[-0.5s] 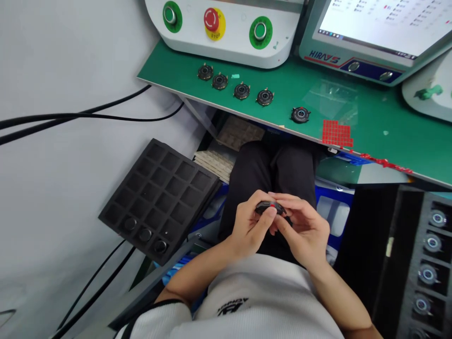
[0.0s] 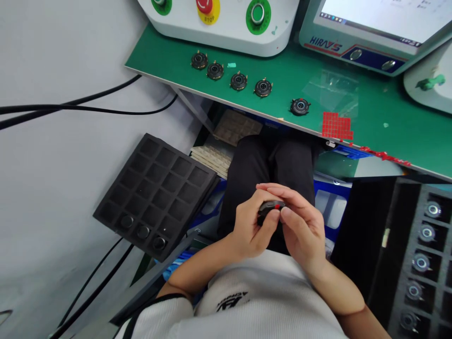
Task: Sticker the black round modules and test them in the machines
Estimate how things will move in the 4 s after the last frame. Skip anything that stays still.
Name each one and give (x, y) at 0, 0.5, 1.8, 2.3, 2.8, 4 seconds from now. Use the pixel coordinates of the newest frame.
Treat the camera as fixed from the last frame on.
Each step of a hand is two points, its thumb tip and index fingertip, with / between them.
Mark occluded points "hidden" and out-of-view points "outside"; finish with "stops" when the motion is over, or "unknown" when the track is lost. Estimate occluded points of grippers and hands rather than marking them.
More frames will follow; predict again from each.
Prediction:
black round watch module: (271, 207) (287, 215) (288, 228) (267, 214) (268, 140) (363, 138)
left hand: (280, 212)/(284, 209) (290, 226)/(298, 206) (294, 203)/(303, 233) (266, 199)/(273, 207) (309, 78)/(310, 103) (300, 115)/(302, 102)
right hand: (283, 208)/(271, 193) (285, 216)/(278, 205) (289, 254)/(323, 212) (251, 259)/(301, 208) (295, 252)/(402, 124) (374, 132)/(389, 129)

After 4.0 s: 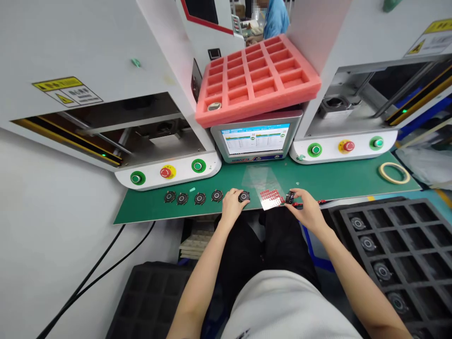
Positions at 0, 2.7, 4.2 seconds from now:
black round watch module: (290, 198) (275, 178) (277, 179)
black round watch module: (244, 197) (249, 183) (150, 131)
black round watch module: hidden (147, 114) (235, 191)
left hand: (248, 200)/(245, 192) (156, 121)/(151, 112) (154, 133)/(147, 125)
right hand: (287, 202)/(292, 199) (343, 93)/(349, 85) (278, 183)/(275, 176)

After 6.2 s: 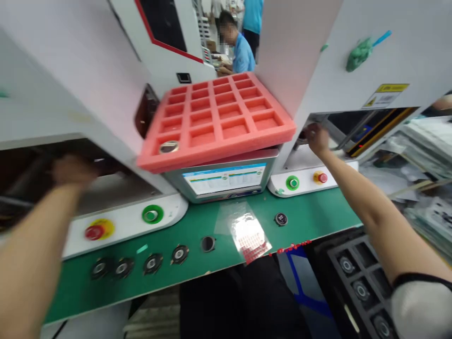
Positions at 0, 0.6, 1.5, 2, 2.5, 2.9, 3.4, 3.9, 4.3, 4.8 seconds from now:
black round watch module: (308, 133) (303, 141) hidden hidden hidden hidden hidden hidden hidden hidden
black round watch module: (208, 244) (209, 244) (230, 335) outside outside outside outside outside outside outside

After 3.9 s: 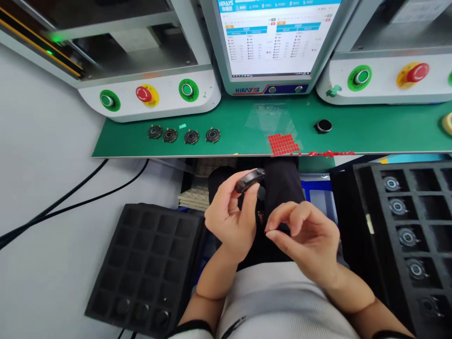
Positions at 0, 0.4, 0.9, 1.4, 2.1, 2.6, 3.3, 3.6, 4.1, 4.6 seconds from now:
black round watch module: (250, 180) (267, 180) (290, 200) (446, 216) hidden hidden (421, 181) stops
black round watch module: (323, 125) (323, 125) (323, 125) (323, 125) (323, 125) (317, 126) (265, 215) (269, 226) (268, 226) (251, 205)
small red sticker: hidden hidden (260, 236) (284, 229) (260, 231) (246, 232) (247, 259) (245, 263) (246, 261) (244, 253)
left hand: (251, 183)/(247, 173) (266, 184)/(266, 171) (293, 205)/(287, 192) (316, 210)/(312, 206) (288, 207)/(284, 206) (273, 201)/(273, 202) (275, 219)/(276, 212) (280, 231)/(280, 219) (279, 228)/(278, 216) (259, 206)/(256, 197)
right hand: (269, 235)/(297, 241) (256, 246)/(278, 219) (296, 214)/(299, 190) (441, 216)/(442, 209) (400, 150)/(398, 152) (308, 132)/(314, 118) (284, 222)/(292, 221) (286, 229)/(295, 234) (285, 231)/(298, 234) (283, 243)/(312, 282)

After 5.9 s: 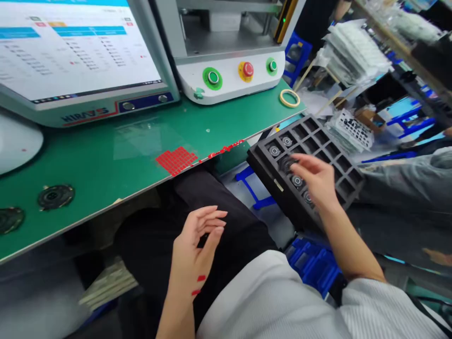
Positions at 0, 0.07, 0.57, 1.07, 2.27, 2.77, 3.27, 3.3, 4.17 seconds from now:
black round watch module: (286, 164) (308, 153) (299, 155) hidden hidden hidden hidden hidden hidden
black round watch module: hidden hidden hidden hidden hidden outside outside outside (122, 337)
small red sticker: (201, 278) (197, 275) (165, 277) (141, 322) hidden hidden (185, 264) (181, 272) (164, 315)
small red sticker: (196, 292) (191, 289) (166, 291) hidden hidden hidden outside outside hidden
left hand: (223, 222)/(217, 210) (219, 217)/(217, 212) (166, 252)/(180, 249) (130, 300)/(143, 313) outside outside outside outside (165, 311)/(117, 315)
right hand: (286, 168)/(287, 161) (305, 153)/(308, 150) (294, 152)/(298, 153) (162, 306)/(141, 321) unknown

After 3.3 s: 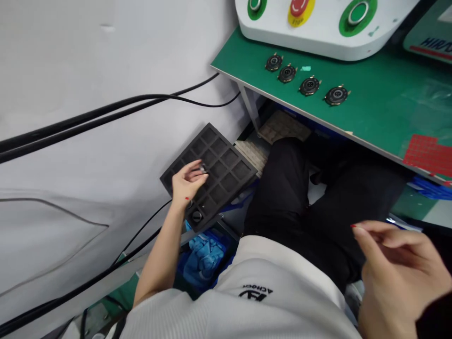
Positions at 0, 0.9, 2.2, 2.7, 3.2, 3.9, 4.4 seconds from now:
black round watch module: (203, 169) (380, 229) (376, 233) (374, 231) (373, 226) (360, 213) (376, 222)
small red sticker: (353, 226) (371, 246) (375, 250) (373, 240) (371, 231) (369, 226) (368, 223)
small red sticker: (187, 199) hidden hidden hidden hidden (308, 237) (318, 249)
left hand: (207, 179)/(200, 166) (357, 239)/(396, 219) (359, 237)/(386, 221) (360, 237)/(384, 221) (359, 244)/(393, 210) (362, 215)/(362, 217) (369, 228)/(377, 227)
right hand: (349, 233)/(382, 252) (373, 251)/(432, 297) (374, 252)/(439, 296) (373, 250)/(432, 287) (385, 234)/(396, 238) (410, 248)/(434, 270) (390, 241)/(417, 241)

